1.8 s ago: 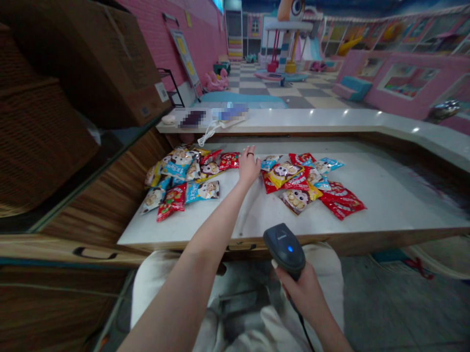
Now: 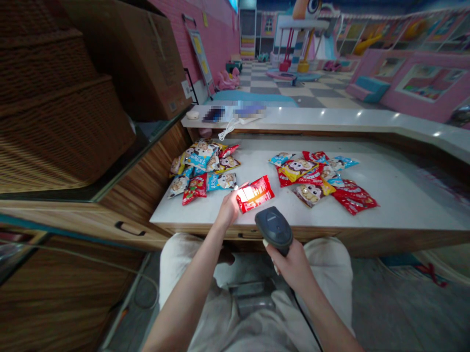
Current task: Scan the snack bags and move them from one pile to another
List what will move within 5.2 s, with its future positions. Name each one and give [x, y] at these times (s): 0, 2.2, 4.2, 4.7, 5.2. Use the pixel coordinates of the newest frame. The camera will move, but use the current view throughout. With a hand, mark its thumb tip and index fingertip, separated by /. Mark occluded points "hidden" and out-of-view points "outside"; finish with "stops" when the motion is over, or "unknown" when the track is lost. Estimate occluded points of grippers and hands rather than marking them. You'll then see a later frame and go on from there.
dark gray barcode scanner: [275, 230] [292, 234] [275, 231] [275, 228] [279, 231]
red snack bag: [255, 194] [276, 166] [301, 165] stops
blue snack bag: [222, 181] [222, 181] [245, 195] stops
left hand: [239, 182]/[248, 181] [266, 162]/[270, 156] [246, 192]/[245, 190] stops
right hand: [267, 242]/[272, 256] [281, 247]/[285, 260] [266, 245]/[271, 255] [267, 241]/[275, 256] [269, 245]/[273, 256]

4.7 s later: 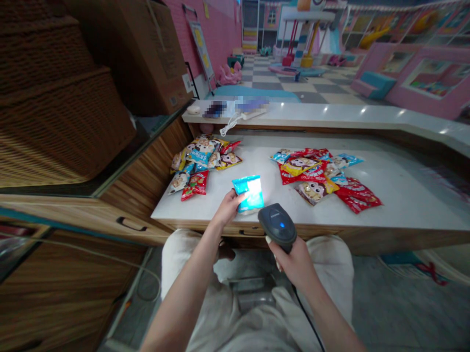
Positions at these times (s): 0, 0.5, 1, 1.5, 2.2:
dark gray barcode scanner: [278, 226] [281, 228] [308, 231] [304, 234] [288, 236]
blue snack bag: [248, 193] [248, 193] [308, 149] [309, 155] [309, 155]
red snack bag: [195, 185] [195, 185] [195, 185] [195, 185] [212, 183]
left hand: [250, 194]/[248, 190] [249, 191]/[248, 188] [303, 159]/[304, 147] [271, 180]/[271, 163] [211, 191]/[211, 181]
right hand: [269, 239]/[277, 254] [271, 242]/[275, 254] [295, 244]/[303, 260] [291, 245]/[296, 261] [276, 251]/[284, 265]

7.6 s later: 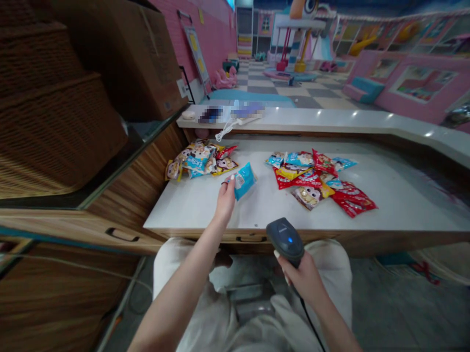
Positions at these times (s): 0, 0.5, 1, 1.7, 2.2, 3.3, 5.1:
dark gray barcode scanner: [286, 241] [288, 246] [283, 253] [271, 251] [257, 247] [258, 238] [279, 256]
blue snack bag: [255, 188] [272, 176] stops
yellow snack bag: [173, 170] [173, 170] [178, 171] [214, 192] [229, 201] [234, 206] [274, 162]
right hand: [275, 253]/[277, 261] [279, 256]/[282, 263] [275, 264]/[276, 268] [261, 263]/[265, 264] [250, 260]/[251, 263] [248, 253]/[251, 263] [275, 273]/[273, 266]

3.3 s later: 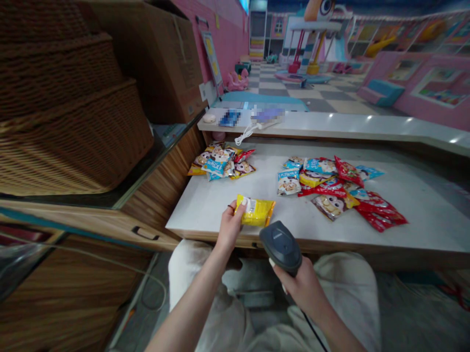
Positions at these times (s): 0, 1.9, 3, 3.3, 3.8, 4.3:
dark gray barcode scanner: [281, 246] [300, 266] [297, 231] [296, 231] [315, 243] [331, 249]
yellow snack bag: [255, 211] [294, 167] stops
blue snack bag: [216, 161] hidden [270, 204] [271, 203] [276, 191] [328, 168]
right hand: [272, 262]/[274, 272] [297, 283]/[293, 276] [289, 246]/[291, 254] [289, 246]/[291, 254] [305, 257]/[309, 270] [317, 260]/[328, 282]

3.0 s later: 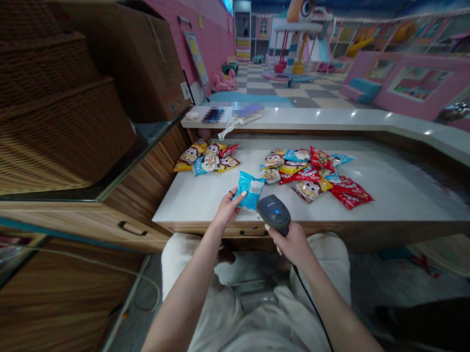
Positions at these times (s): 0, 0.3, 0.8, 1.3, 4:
dark gray barcode scanner: [275, 213] [273, 212] [290, 223] [303, 225] [280, 228]
blue snack bag: [250, 191] [250, 190] [255, 179] [301, 156] [293, 158]
blue snack bag: [206, 164] [206, 164] [206, 164] [206, 164] [265, 177]
left hand: [248, 193]/[245, 187] [247, 193]/[245, 188] [251, 186]/[248, 177] [302, 169]/[297, 153] [258, 187]/[260, 176]
right hand: [267, 226]/[270, 234] [267, 226]/[269, 233] [281, 235]/[286, 246] [291, 236]/[301, 254] [271, 241]/[276, 253]

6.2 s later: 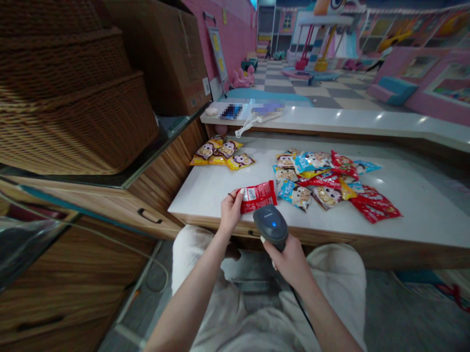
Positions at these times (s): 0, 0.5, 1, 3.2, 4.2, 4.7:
dark gray barcode scanner: [271, 226] [273, 227] [293, 231] hidden [296, 228] [296, 231]
red snack bag: [258, 196] [258, 195] [285, 174] [274, 177] stops
yellow snack bag: [240, 160] [240, 160] [240, 160] [254, 190] [290, 179] [290, 179]
yellow snack bag: [228, 149] [228, 149] [228, 149] [228, 149] [237, 149] [247, 161]
left hand: [245, 190]/[247, 193] [244, 190]/[246, 194] [288, 196]/[291, 184] [252, 193]/[251, 187] [249, 164]/[248, 149] [248, 170]/[249, 163]
right hand: [264, 239]/[268, 248] [266, 240]/[269, 248] [281, 242]/[286, 257] unknown

